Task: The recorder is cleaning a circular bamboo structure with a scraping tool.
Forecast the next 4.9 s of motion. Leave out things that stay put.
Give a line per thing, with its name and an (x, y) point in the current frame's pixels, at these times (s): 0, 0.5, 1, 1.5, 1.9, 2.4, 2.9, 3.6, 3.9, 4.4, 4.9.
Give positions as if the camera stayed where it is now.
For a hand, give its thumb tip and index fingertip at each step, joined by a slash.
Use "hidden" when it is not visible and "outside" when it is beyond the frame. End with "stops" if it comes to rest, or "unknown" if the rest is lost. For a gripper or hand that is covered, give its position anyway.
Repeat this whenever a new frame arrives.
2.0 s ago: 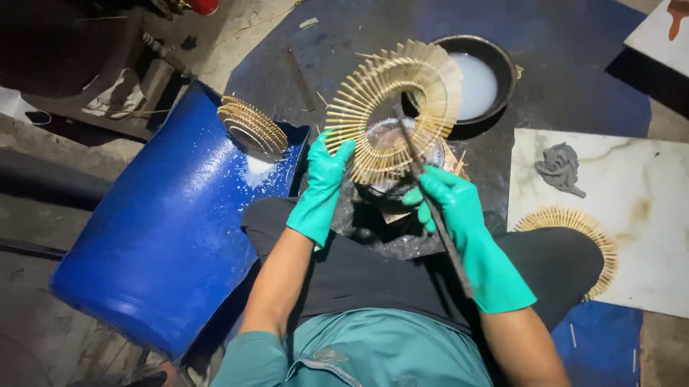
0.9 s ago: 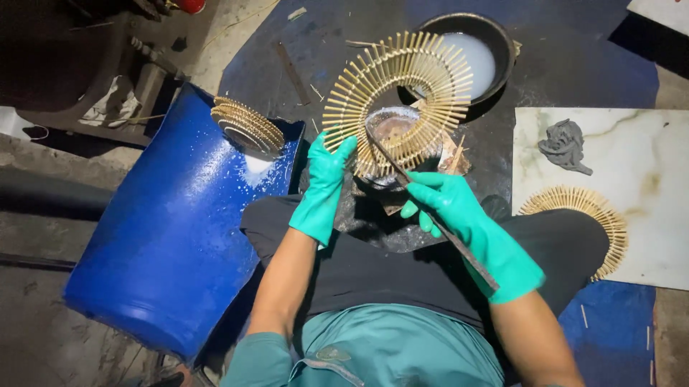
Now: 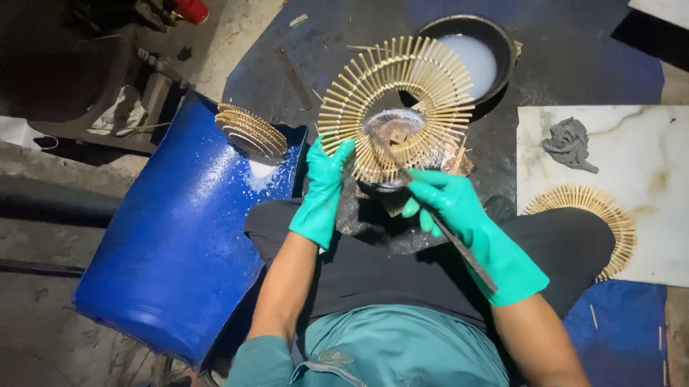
circular bamboo spoked ring: (395, 109) (398, 114) (392, 110) (405, 110) (404, 116) (404, 110) (399, 104) (402, 113) (415, 113) (404, 105) (402, 104)
long dark metal scraping tool: (434, 212) (433, 212) (435, 203) (435, 212) (434, 200) (434, 205) (438, 213) (440, 218) (434, 204) (436, 197) (433, 197)
right hand: (414, 181)/(405, 175) (415, 183)/(406, 177) (420, 176)/(411, 164) (415, 188)/(406, 177) (419, 175)/(410, 166) (419, 187)/(408, 179) (421, 178)/(415, 167) (416, 187)/(407, 180) (420, 183)/(408, 180) (423, 169)/(408, 161) (418, 182)/(412, 173)

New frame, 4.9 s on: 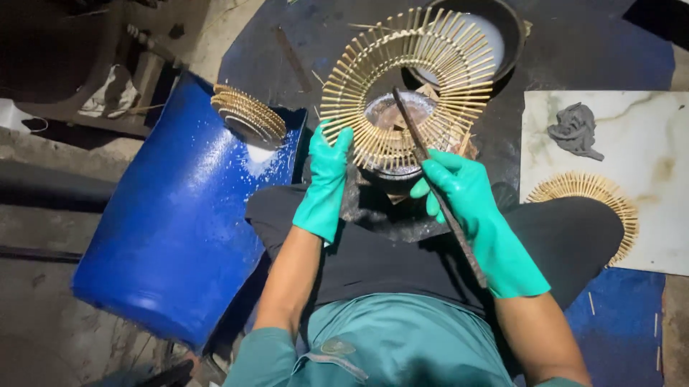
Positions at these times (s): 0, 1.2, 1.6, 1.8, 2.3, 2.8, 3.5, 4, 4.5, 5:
circular bamboo spoked ring: (407, 90) (410, 110) (391, 112) (396, 109) (400, 112) (393, 108) (386, 105) (396, 138) stops
long dark metal scraping tool: (439, 188) (442, 210) (440, 194) (439, 208) (439, 209) (441, 195) (466, 215) (462, 153) (453, 143) (453, 138)
left hand: (349, 133)/(341, 123) (352, 142)/(345, 130) (351, 144)/(342, 131) (349, 142)/(338, 130) (350, 144)/(338, 131) (354, 148)/(347, 134) (343, 142)/(336, 128) (375, 177)/(380, 159) (358, 159)/(344, 146) (359, 161)/(346, 151)
right hand: (424, 173)/(417, 163) (423, 178)/(413, 171) (425, 169)/(414, 161) (420, 176)/(409, 168) (420, 180)/(410, 172) (424, 168)/(414, 165) (430, 172)/(421, 164) (450, 141)/(450, 149) (434, 140)/(439, 144) (436, 136)/(440, 140)

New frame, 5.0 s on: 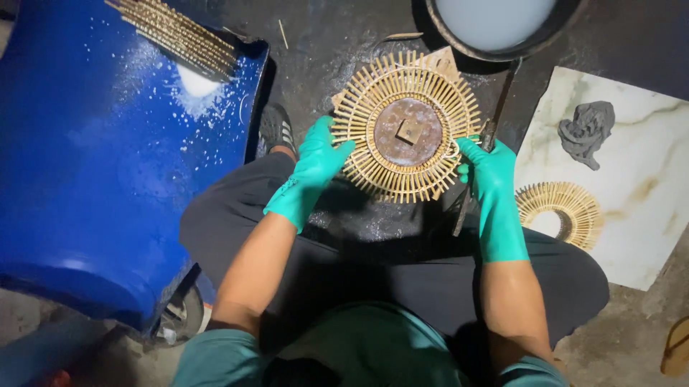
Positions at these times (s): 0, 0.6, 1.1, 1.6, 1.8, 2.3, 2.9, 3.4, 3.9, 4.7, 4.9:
circular bamboo spoked ring: (407, 128) (412, 149) (407, 145) (410, 146) (404, 144) (404, 139) (407, 148) (410, 145) stops
long dark metal scraping tool: (486, 151) (452, 201) hidden hidden hidden hidden hidden hidden hidden hidden hidden
left hand: (350, 145)/(334, 121) (355, 147)/(330, 125) (352, 161)/(338, 145) (408, 127)/(400, 118) (408, 115)/(400, 111) (405, 109)/(405, 104) (406, 118)/(400, 115) (402, 115)/(400, 112) (357, 121)/(346, 98) (387, 154)/(377, 122) (387, 156)/(379, 123)
right hand: (463, 138)/(465, 141) (474, 178)/(484, 171) (460, 152)/(481, 142) (432, 129)/(448, 132) (423, 118)/(438, 126) (416, 112)/(432, 122) (419, 122)/(436, 131) (419, 116)/(441, 121) (472, 141)/(482, 145) (417, 113)/(444, 120) (418, 113)/(444, 122)

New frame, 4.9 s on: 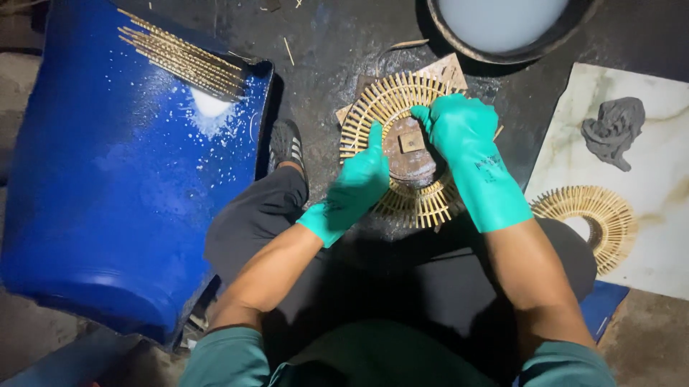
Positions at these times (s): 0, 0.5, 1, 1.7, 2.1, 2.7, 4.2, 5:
circular bamboo spoked ring: (410, 148) (406, 148) (414, 133) (406, 132) (408, 140) (400, 140) (403, 148) (407, 141)
round metal turntable mould: (410, 151) (410, 151) (409, 134) (405, 135) (413, 141) (408, 141) (413, 148) (415, 148)
left hand: (381, 160)/(372, 127) (354, 132)/(340, 102) (352, 134)/(334, 106) (346, 134)/(332, 112) (414, 173)/(403, 122) (392, 168)/(393, 128) (415, 183)/(421, 146) (407, 177)/(432, 122)
right hand: (412, 115)/(440, 123) (486, 135)/(508, 124) (466, 130)/(479, 138) (460, 126)/(476, 134) (457, 134)/(482, 140) (453, 150)/(481, 153) (451, 144)/(477, 141) (450, 142)/(486, 128)

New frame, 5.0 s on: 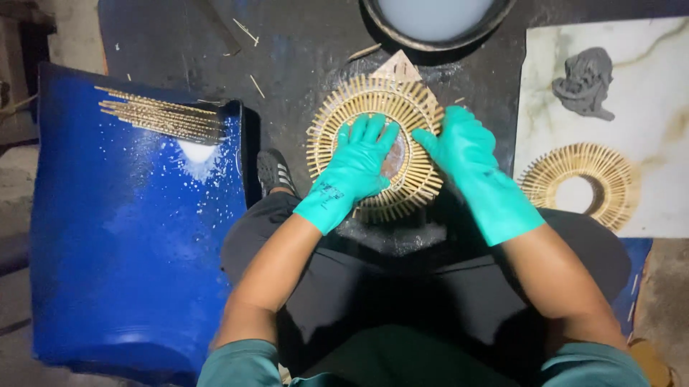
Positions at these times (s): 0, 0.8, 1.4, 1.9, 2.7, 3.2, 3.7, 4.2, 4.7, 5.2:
circular bamboo spoked ring: (376, 148) (375, 147) (371, 140) (359, 147) (357, 146) (351, 149) (354, 150) (360, 147) stops
long dark metal scraping tool: hidden hidden hidden (415, 193) (415, 193) (423, 179) (507, 200) (443, 270) (439, 258) (455, 259)
round metal turntable mould: (383, 153) (374, 153) (367, 147) (364, 150) (362, 148) (356, 151) (359, 149) (363, 146) stops
left hand: (383, 181)/(392, 125) (330, 153)/(315, 134) (331, 148)/(314, 115) (371, 184)/(376, 124) (370, 178)/(362, 127) (370, 178)/(347, 133) (372, 177)/(352, 131) (372, 177)/(364, 129) (370, 175)/(368, 129) (368, 174)/(371, 129)
right hand: (416, 140)/(447, 120) (414, 134)/(423, 128) (412, 134)/(427, 124) (399, 149)/(431, 129) (436, 133)/(424, 129) (421, 166)/(428, 175) (507, 179)/(494, 155) (444, 221)/(445, 192) (440, 220)/(440, 198) (454, 219)/(448, 198)

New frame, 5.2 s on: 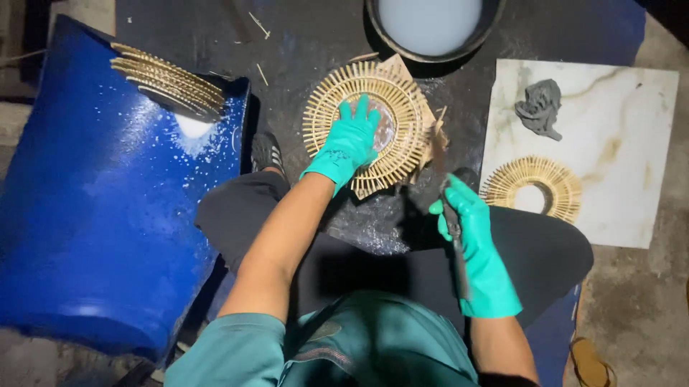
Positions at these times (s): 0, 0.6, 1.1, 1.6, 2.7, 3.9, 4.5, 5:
long dark metal scraping tool: (451, 215) (440, 224) (437, 226) (439, 210) (436, 202) (447, 216) stops
left hand: (370, 154)/(376, 112) (376, 152)/(371, 106) (376, 150)/(365, 106) (376, 148)/(372, 106) (367, 140)/(373, 104) (371, 140)/(373, 101) (375, 136)/(376, 99) (377, 135)/(380, 101)
right hand: (449, 189)/(443, 174) (441, 201)/(438, 185) (434, 197)/(434, 183) (439, 191)/(444, 173) (428, 178)/(420, 170) (441, 190)/(432, 180) (447, 189)/(447, 175) (445, 184)/(440, 172)

